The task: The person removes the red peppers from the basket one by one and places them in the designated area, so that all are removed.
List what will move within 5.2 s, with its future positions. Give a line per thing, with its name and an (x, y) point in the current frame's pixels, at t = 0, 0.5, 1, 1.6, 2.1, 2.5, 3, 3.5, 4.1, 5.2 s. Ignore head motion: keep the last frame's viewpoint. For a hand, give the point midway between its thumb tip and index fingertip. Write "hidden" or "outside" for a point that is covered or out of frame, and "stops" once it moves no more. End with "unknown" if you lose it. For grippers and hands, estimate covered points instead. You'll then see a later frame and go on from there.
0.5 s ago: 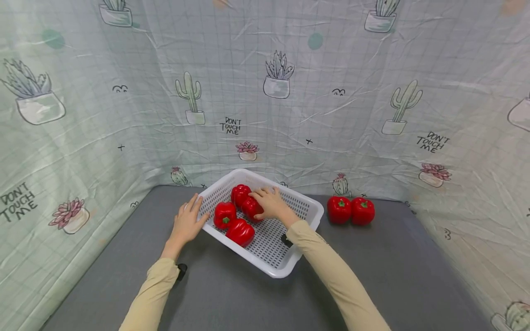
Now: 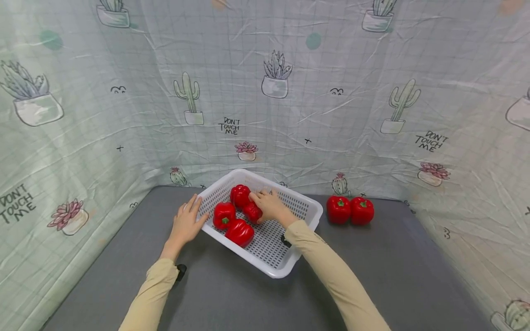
red bell pepper: (252, 211) (252, 215) (253, 215) (250, 217) (248, 213) (249, 211) (250, 214) (258, 218) (268, 226) (297, 227)
right hand: (251, 211) (251, 216) (251, 216) (248, 216) (246, 214) (248, 212) (249, 216) (255, 224) (265, 230) (291, 230)

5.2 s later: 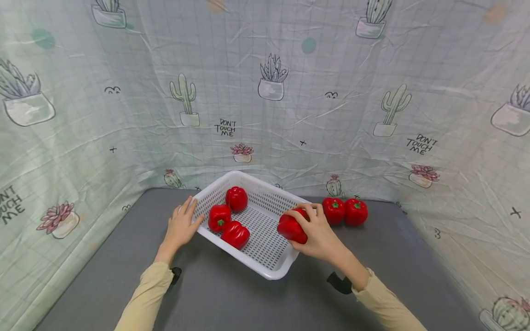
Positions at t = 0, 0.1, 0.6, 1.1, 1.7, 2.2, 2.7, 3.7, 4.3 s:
red bell pepper: (293, 226) (298, 226) (317, 229) (329, 231) (332, 230) (335, 228) stops
right hand: (288, 230) (291, 230) (312, 229) (325, 231) (327, 230) (330, 229) (331, 230) stops

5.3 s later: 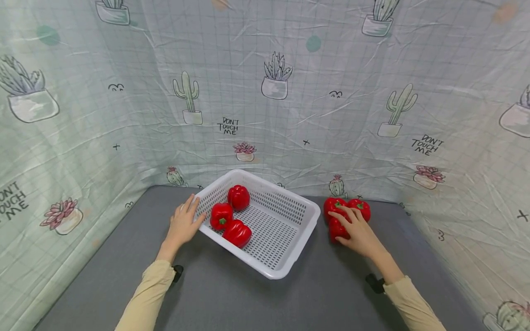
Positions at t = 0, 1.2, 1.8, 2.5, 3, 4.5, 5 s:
red bell pepper: (222, 216) (222, 216) (222, 216) (222, 216) (222, 216) (235, 217) (235, 216)
right hand: (332, 227) (286, 187) (256, 177) (228, 198) (223, 211) (234, 217) (234, 214)

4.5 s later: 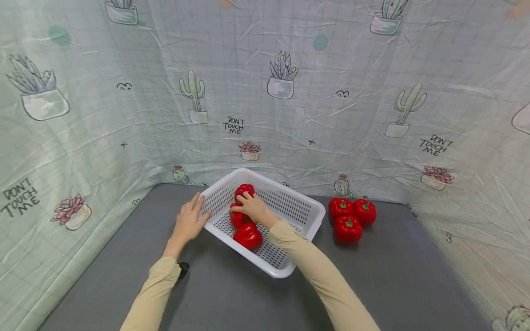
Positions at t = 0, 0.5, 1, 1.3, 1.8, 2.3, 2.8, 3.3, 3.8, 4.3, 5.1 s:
red bell pepper: (239, 216) (239, 215) (238, 212) (240, 211) (246, 213) (250, 213) (258, 211) (269, 212) (277, 215) (288, 218) (314, 221)
right hand: (238, 216) (239, 213) (237, 213) (238, 213) (243, 217) (247, 216) (254, 215) (259, 218) (267, 216) (277, 220) (306, 222)

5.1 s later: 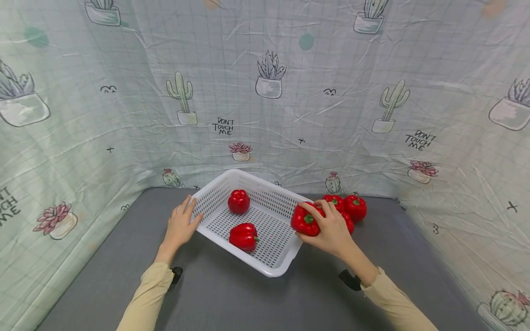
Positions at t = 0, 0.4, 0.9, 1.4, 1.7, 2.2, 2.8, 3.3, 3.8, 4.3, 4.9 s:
red bell pepper: (306, 220) (323, 224) (340, 227) (356, 228) (367, 227) (372, 228) (368, 224) (364, 223) stops
right hand: (299, 221) (316, 224) (334, 229) (352, 230) (363, 229) (367, 229) (364, 227) (360, 226) stops

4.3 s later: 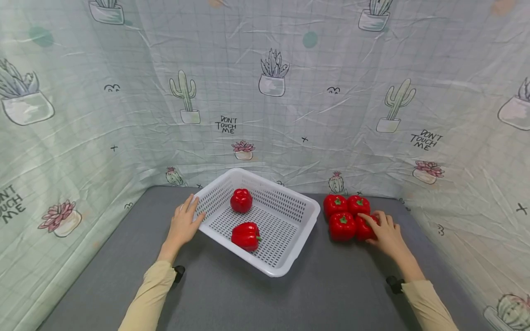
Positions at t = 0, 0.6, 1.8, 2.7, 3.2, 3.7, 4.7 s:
right hand: (363, 229) (363, 227) (352, 224) (312, 208) (282, 190) (255, 182) (236, 192)

